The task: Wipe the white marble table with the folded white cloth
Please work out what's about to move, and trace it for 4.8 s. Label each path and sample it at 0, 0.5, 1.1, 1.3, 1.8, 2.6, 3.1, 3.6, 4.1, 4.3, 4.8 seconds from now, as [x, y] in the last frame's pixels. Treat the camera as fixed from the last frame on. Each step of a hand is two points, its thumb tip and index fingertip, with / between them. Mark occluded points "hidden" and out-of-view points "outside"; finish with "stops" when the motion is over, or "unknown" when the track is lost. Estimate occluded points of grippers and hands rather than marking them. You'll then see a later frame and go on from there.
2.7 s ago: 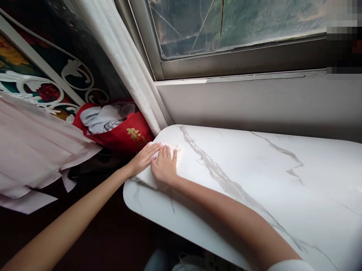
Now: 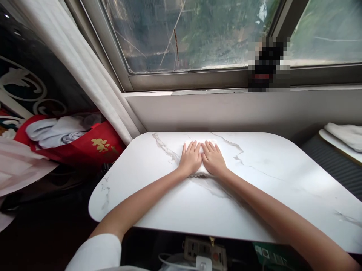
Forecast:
folded white cloth: [202, 161] [227, 209] [228, 142] [233, 142] [251, 178] [265, 161] [273, 154] [346, 228] [321, 191] [297, 165] [273, 144]
left hand: [200, 153]/[200, 144] [228, 202]/[230, 179] [226, 136]/[226, 130] [231, 136]/[230, 130] [253, 168]/[249, 156] [265, 153]/[261, 143] [273, 146]/[266, 138] [356, 219]/[334, 192] [322, 180]/[309, 164] [297, 156]/[289, 146] [272, 137]/[267, 131]
right hand: [203, 153]/[202, 144] [231, 200]/[225, 177] [230, 137]/[228, 131] [235, 137]/[233, 131] [254, 172]/[248, 157] [267, 152]/[259, 144] [274, 147]/[266, 139] [352, 221]/[339, 194] [318, 178]/[306, 167] [297, 155]/[289, 147] [274, 137]/[267, 132]

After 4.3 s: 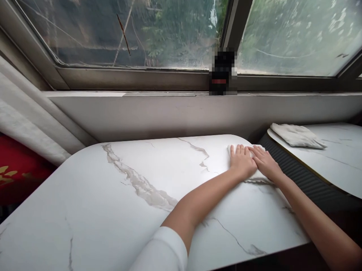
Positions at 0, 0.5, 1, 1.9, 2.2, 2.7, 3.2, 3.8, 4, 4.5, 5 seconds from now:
folded white cloth: [253, 164] [234, 145] [244, 170] [205, 177] [195, 150] [195, 154] [174, 249] [168, 158] [165, 149] [155, 168] [98, 267]
left hand: [253, 157]/[246, 147] [234, 139]/[229, 133] [243, 161]/[238, 151] [203, 170]/[204, 156] [192, 143]/[191, 136] [191, 148]/[190, 140] [173, 238]/[178, 207] [164, 148]/[164, 139] [162, 138]/[162, 132] [152, 158]/[155, 148] [100, 243]/[114, 209]
right hand: [253, 155]/[247, 148] [235, 139]/[230, 134] [244, 161]/[240, 152] [206, 169]/[205, 157] [194, 144]/[194, 137] [194, 148]/[194, 141] [179, 234]/[180, 205] [167, 150]/[167, 142] [165, 141]/[167, 134] [156, 159]/[158, 148] outside/[113, 214]

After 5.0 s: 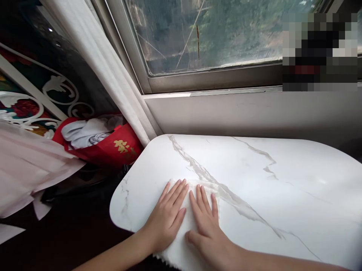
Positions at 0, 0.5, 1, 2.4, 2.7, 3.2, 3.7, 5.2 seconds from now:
folded white cloth: [186, 224] [188, 152] [182, 147] [164, 145] [162, 149] [142, 201] [160, 185] [207, 229]
left hand: [183, 208]/[192, 186] [186, 145]/[190, 138] [181, 141]/[184, 134] [165, 138]/[168, 133] [161, 143]/[165, 136] [140, 190]/[148, 173] [160, 173]/[166, 161] [204, 215]/[208, 191]
right hand: [192, 233]/[188, 190] [188, 145]/[191, 137] [182, 142]/[186, 134] [164, 139]/[168, 132] [161, 144]/[165, 136] [138, 200]/[143, 178] [159, 177]/[164, 161] [206, 222]/[203, 191]

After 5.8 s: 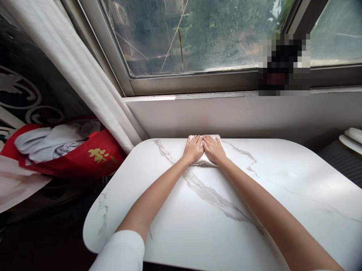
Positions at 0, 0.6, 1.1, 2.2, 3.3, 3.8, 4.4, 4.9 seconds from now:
folded white cloth: [204, 151] [210, 167] [250, 259] [232, 159] [262, 164] [261, 150] outside [338, 196]
left hand: [202, 144]/[203, 138] [208, 159]/[207, 150] [247, 248]/[247, 210] [230, 151]/[228, 143] [260, 156]/[257, 145] [260, 145]/[256, 136] outside/[347, 204] [338, 188]/[325, 170]
right hand: [204, 142]/[203, 137] [209, 159]/[207, 150] [247, 246]/[240, 212] [233, 153]/[230, 144] [264, 156]/[259, 145] [264, 145]/[257, 137] outside/[345, 202] [341, 187]/[322, 169]

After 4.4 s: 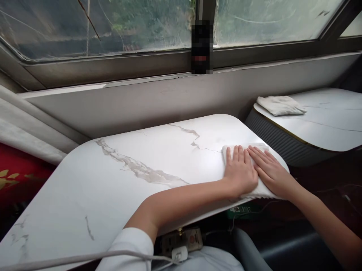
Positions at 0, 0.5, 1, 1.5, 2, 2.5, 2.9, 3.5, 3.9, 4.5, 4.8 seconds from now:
folded white cloth: [255, 172] [246, 147] [224, 123] [232, 128] [253, 173] [223, 151] [204, 128] [205, 135] [207, 188] [181, 157] [174, 133]
left hand: [255, 166]/[247, 150] [244, 141]/[239, 131] [222, 118]/[218, 112] [229, 123]/[224, 117] [253, 169]/[247, 152] [220, 144]/[218, 135] [200, 122]/[199, 117] [202, 129]/[199, 122] [209, 184]/[208, 164] [177, 146]/[179, 138] [168, 124]/[171, 121]
right hand: [255, 164]/[246, 149] [247, 140]/[239, 131] [224, 118]/[219, 113] [231, 123]/[226, 117] [255, 170]/[249, 151] [223, 143]/[219, 135] [204, 122]/[200, 117] [205, 129]/[201, 123] [210, 186]/[204, 164] [181, 150]/[179, 139] [172, 128]/[171, 121]

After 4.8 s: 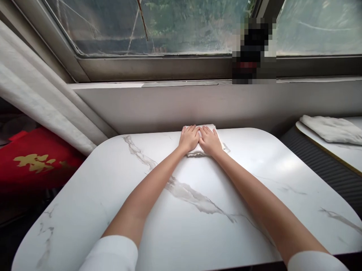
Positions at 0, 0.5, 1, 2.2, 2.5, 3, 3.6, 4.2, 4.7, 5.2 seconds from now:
folded white cloth: [201, 142] [201, 139] [195, 193] [167, 142] [164, 149] [115, 244] [125, 179] [124, 145] [102, 166] [52, 258]
left hand: [197, 132]/[199, 128] [195, 130]/[197, 127] [193, 178]/[196, 164] [165, 134]/[167, 129] [162, 141]/[164, 133] [117, 221]/[129, 194] [122, 170]/[128, 156] [123, 138]/[128, 132] [102, 158]/[109, 148] [50, 238]/[68, 207]
right hand: [201, 136]/[199, 128] [200, 134]/[197, 127] [195, 189]/[195, 166] [166, 138]/[168, 127] [163, 145]/[164, 134] [103, 257]/[116, 206] [121, 172]/[124, 156] [122, 139]/[126, 130] [98, 162]/[105, 147] outside/[50, 221]

